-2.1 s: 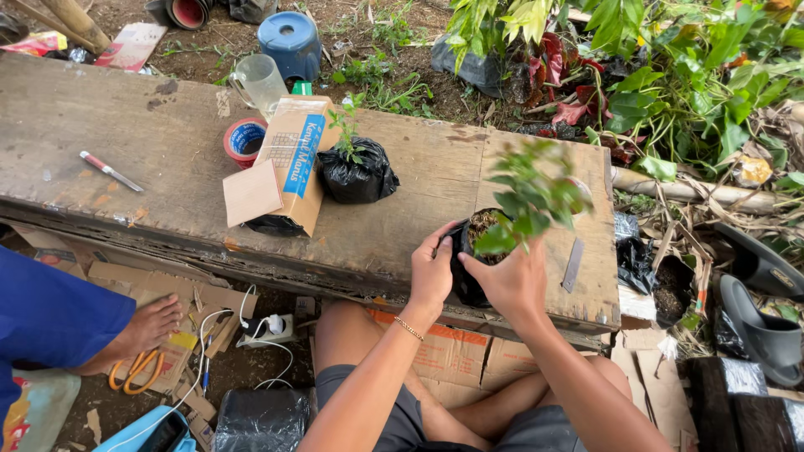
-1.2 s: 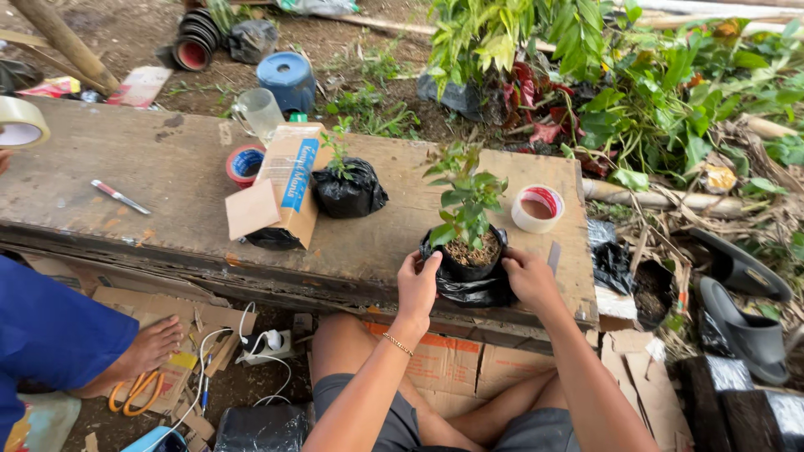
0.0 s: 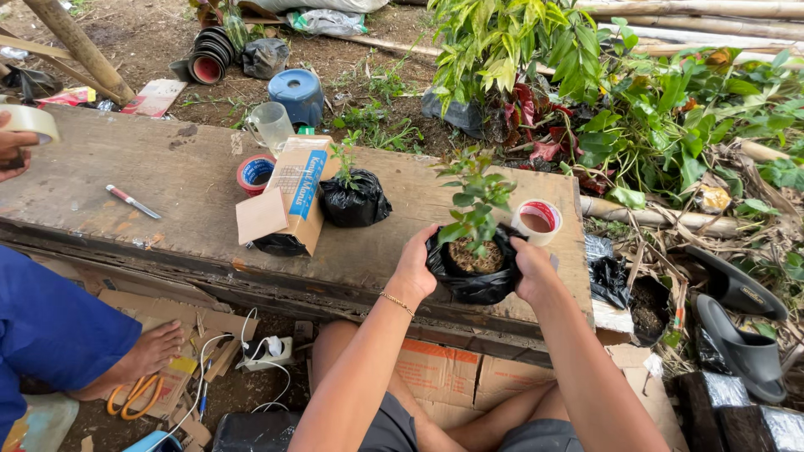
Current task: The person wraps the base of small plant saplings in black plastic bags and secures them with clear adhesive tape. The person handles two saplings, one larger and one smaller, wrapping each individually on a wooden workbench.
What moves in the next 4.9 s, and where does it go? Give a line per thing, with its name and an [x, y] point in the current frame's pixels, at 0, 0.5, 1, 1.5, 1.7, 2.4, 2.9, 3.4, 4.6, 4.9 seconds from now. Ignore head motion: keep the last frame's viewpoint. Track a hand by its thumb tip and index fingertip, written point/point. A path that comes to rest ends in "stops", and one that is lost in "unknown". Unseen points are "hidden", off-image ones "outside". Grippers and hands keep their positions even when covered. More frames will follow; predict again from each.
left hand: [434, 226]/[446, 226] [443, 220]/[453, 222] [442, 232]/[435, 220] [437, 242]/[424, 222] [440, 234]/[433, 212] [409, 209]/[407, 195] [430, 224]/[431, 225] [414, 224]/[409, 212] [434, 240]/[447, 231] [432, 250]/[461, 242]
right hand: [514, 236]/[505, 238] [525, 235]/[510, 234] [526, 234]/[515, 231] [527, 236]/[530, 227] [541, 232]/[539, 224] [539, 236]/[532, 227] [541, 228]/[532, 223] [524, 252]/[522, 238] [512, 238]/[506, 235] [514, 247]/[497, 239]

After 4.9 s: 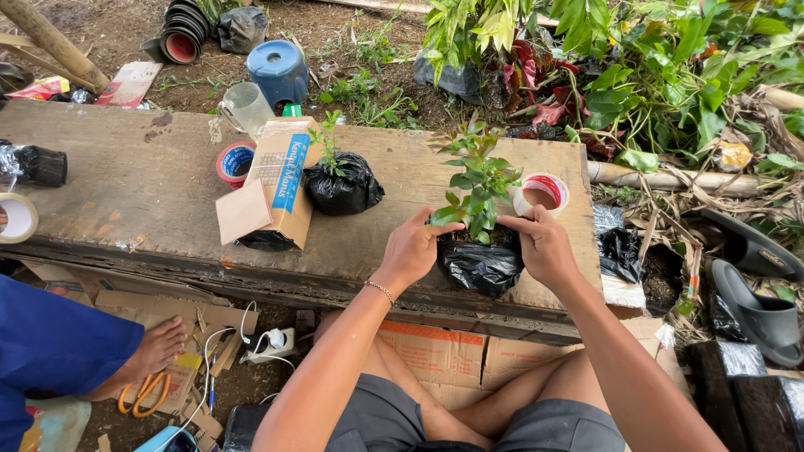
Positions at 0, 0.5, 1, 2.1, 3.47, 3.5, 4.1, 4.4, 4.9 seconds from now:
black plastic bag: [480, 262] [481, 264] [478, 265] [482, 264] [492, 264] [492, 265] [491, 261] [494, 260] [499, 256]
left hand: [430, 235]/[461, 226] [458, 225]/[457, 219] [457, 223]/[453, 221] [457, 230]/[455, 228] [477, 255]/[461, 231] [478, 257]/[462, 233] [468, 254]/[456, 227] stops
right hand: [520, 229]/[500, 220] [503, 229]/[511, 225] [494, 225]/[490, 214] [499, 224]/[486, 214] [526, 256]/[519, 221] [526, 253]/[519, 219] [528, 247]/[530, 242] [530, 236]/[536, 216] [556, 232]/[550, 219]

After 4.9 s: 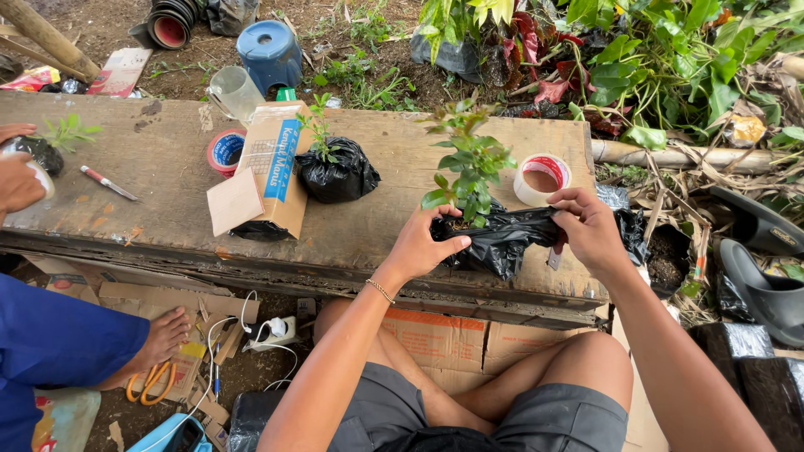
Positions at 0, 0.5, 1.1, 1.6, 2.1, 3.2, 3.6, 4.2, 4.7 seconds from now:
black plastic bag: [498, 242] [495, 243] [488, 244] [488, 243] [487, 244] [478, 240] [480, 241] [474, 243] [465, 241]
left hand: [467, 242]/[455, 215] [466, 243]/[455, 215] [462, 242]/[451, 211] [463, 241]/[452, 213] [464, 242]/[453, 214] [461, 239]/[450, 208] [460, 240]/[452, 211] [464, 241]/[454, 213] [413, 211]/[413, 214]
right hand: [556, 216]/[550, 203] [559, 200]/[552, 200] [531, 243]/[514, 221] [536, 231]/[520, 215] [527, 225]/[535, 236] [523, 240]/[508, 214] [525, 242]/[514, 228] [495, 215]/[496, 229] [493, 214]/[494, 230]

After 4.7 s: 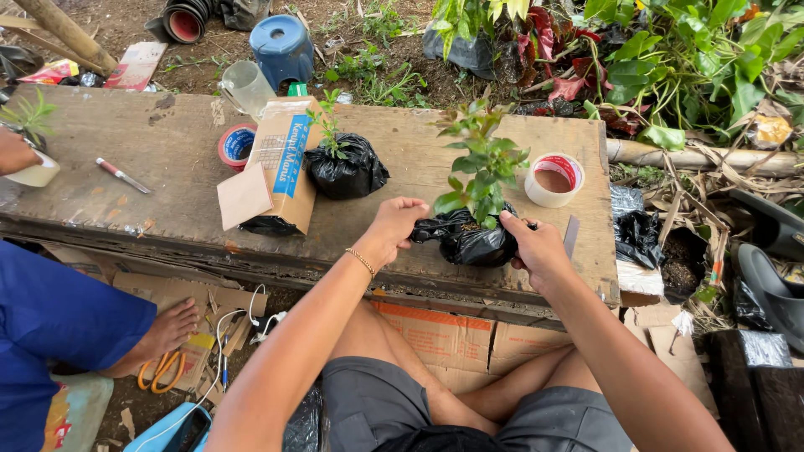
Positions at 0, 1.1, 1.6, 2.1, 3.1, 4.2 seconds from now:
left hand: [422, 209]/[423, 212] [438, 224]/[440, 238] [448, 231]/[446, 224] [437, 233]/[454, 210] [473, 237]/[445, 228] [484, 232]/[471, 210]

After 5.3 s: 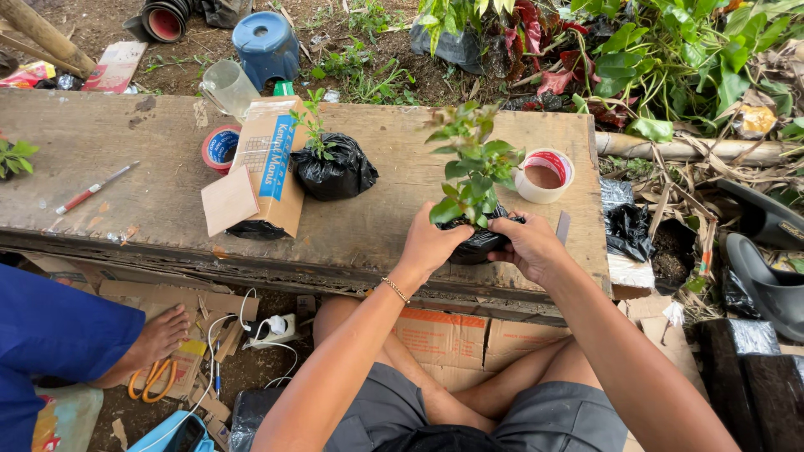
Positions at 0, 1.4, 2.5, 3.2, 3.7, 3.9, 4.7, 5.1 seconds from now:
larger leafy sapling in a pot: [474, 180] [491, 189] [465, 174] [469, 176] [472, 178] [470, 176] [473, 172] [471, 188]
left hand: [471, 229]/[454, 213] [455, 240]/[456, 225] [456, 226]/[454, 218] [453, 225]/[454, 218] [461, 226]/[453, 218] [468, 230]/[455, 218] [469, 224]/[454, 217] [438, 228]/[425, 204]
right hand: [491, 222]/[494, 220] [509, 203]/[515, 214] [508, 222]/[519, 213] [517, 242]/[501, 230] [508, 250]/[501, 225] [509, 248]/[501, 225] [493, 222]/[512, 232] [498, 218]/[512, 231]

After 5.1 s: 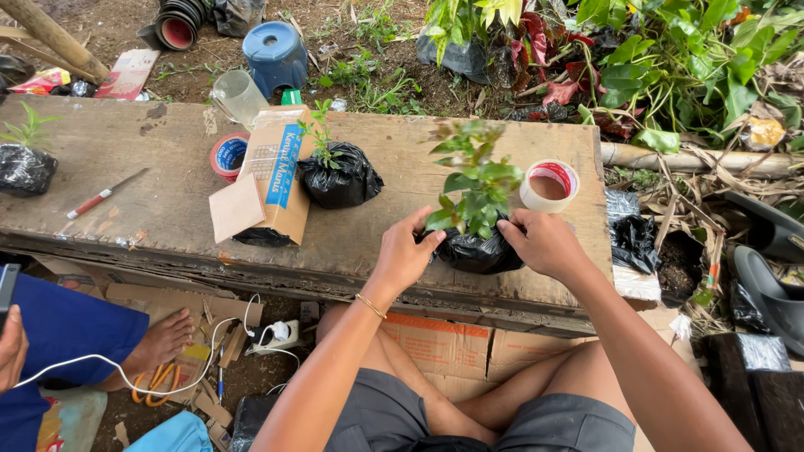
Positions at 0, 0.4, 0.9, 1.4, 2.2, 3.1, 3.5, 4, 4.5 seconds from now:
larger leafy sapling in a pot: [476, 193] [477, 195] [470, 195] [472, 189] [469, 189] [476, 194] [478, 190] [481, 189] [485, 178]
black plastic bag: [479, 250] [479, 250] [477, 250] [480, 248] [473, 249] [480, 250] [477, 246] [483, 245] [488, 234]
left hand: [443, 232]/[430, 208] [445, 235]/[448, 208] [428, 254]/[448, 237] [443, 233]/[452, 241] [438, 239]/[427, 256] [444, 252]/[443, 261] [454, 246]/[437, 233] [449, 250]/[462, 222] [491, 264]/[472, 225]
right hand: [502, 223]/[516, 236] [500, 224]/[514, 233] [501, 223]/[515, 233] [502, 223]/[516, 233] [501, 222]/[518, 234] [501, 222]/[517, 233] [503, 225]/[516, 238] [508, 227]/[514, 246] [510, 252]/[512, 251]

